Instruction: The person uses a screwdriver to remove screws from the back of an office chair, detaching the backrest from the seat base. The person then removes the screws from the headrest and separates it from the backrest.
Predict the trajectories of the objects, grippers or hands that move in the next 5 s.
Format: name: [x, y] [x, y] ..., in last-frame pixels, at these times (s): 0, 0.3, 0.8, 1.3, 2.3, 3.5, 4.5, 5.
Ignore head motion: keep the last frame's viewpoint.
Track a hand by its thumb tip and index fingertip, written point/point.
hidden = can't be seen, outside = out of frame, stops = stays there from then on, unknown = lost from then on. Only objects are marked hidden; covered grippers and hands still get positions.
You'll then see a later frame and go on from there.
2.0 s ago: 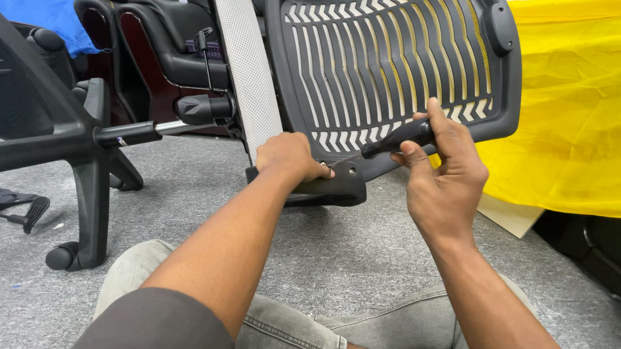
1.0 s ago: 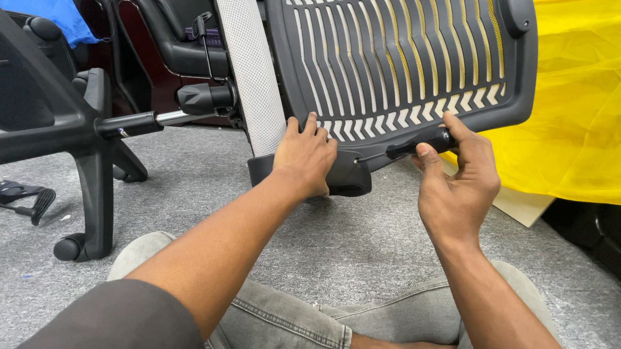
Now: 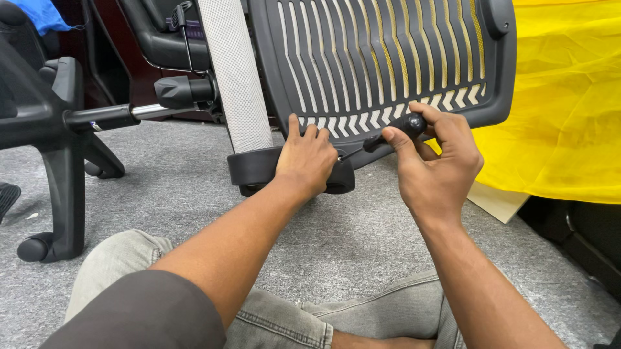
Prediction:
left hand: [316, 170]/[315, 160] [317, 174]/[318, 159] [330, 187]/[322, 160] [318, 173]/[325, 158] [320, 177]/[325, 164] [320, 176]/[325, 167] [319, 178]/[323, 170] [319, 176]/[322, 172]
right hand: [385, 128]/[408, 102] [385, 137]/[396, 106] [387, 122]/[416, 86] [404, 136]/[413, 90] [376, 137]/[399, 100] [384, 133]/[404, 103] [395, 138]/[406, 100] [407, 132]/[417, 97]

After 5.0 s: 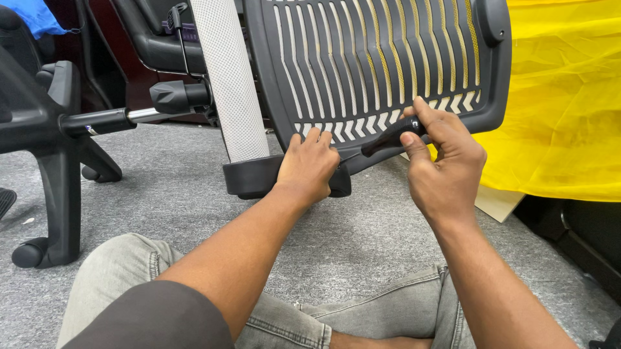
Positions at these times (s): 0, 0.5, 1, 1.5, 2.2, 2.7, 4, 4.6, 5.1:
black-handled screwdriver: [385, 139] [382, 138] [379, 145] [371, 153] [377, 147] [376, 145] [379, 143] [376, 144] [372, 146]
right hand: [403, 134]/[413, 100] [394, 133]/[412, 93] [387, 142]/[404, 106] [369, 152]/[389, 122] [382, 142]/[403, 106] [383, 141]/[404, 107] [394, 138]/[405, 104] [392, 150]/[398, 118] [373, 145]/[389, 113]

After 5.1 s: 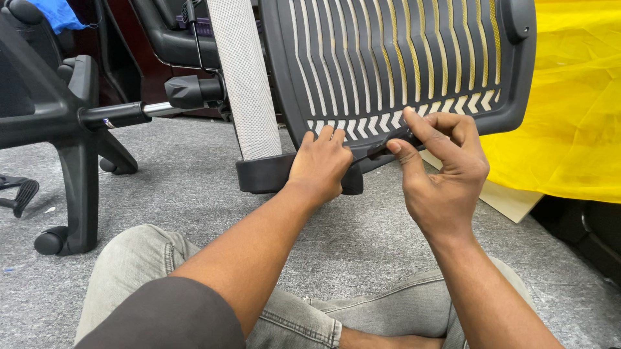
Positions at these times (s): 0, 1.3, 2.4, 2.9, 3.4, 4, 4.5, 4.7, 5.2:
black-handled screwdriver: [387, 144] [402, 143] [397, 146] [401, 140] [399, 142] [398, 141] [398, 142] [393, 145] [392, 149]
right hand: [389, 143]/[406, 110] [423, 145]/[438, 106] [406, 137]/[430, 104] [421, 146]/[434, 104] [419, 140]/[433, 103] [421, 137]/[430, 105] [421, 140]/[430, 109] [406, 134]/[425, 108] [401, 138]/[419, 109]

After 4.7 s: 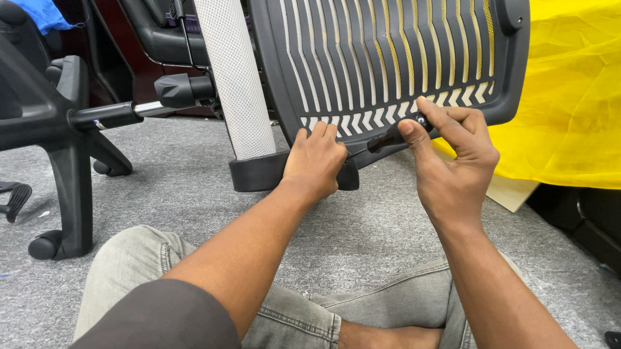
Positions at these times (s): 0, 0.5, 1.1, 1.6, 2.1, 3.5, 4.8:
right hand: [402, 126]/[421, 99] [397, 130]/[414, 100] [408, 127]/[423, 95] [409, 130]/[425, 92] [410, 138]/[424, 99] [413, 132]/[420, 97] [409, 132]/[418, 96]

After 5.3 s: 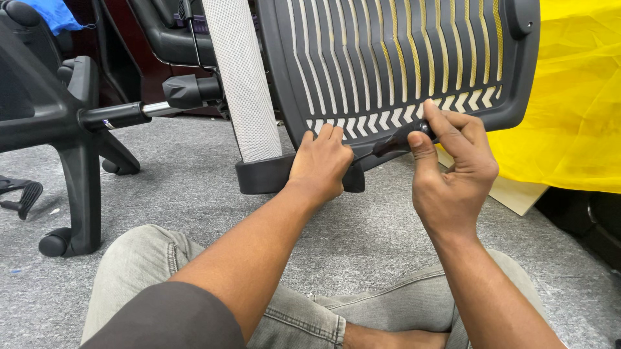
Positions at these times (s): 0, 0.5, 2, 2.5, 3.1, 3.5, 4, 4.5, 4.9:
right hand: [410, 130]/[425, 100] [403, 134]/[423, 105] [401, 141]/[420, 105] [410, 141]/[426, 103] [413, 142]/[425, 107] [417, 148]/[424, 113] [406, 142]/[416, 114] [400, 136]/[417, 103] [405, 134]/[421, 102]

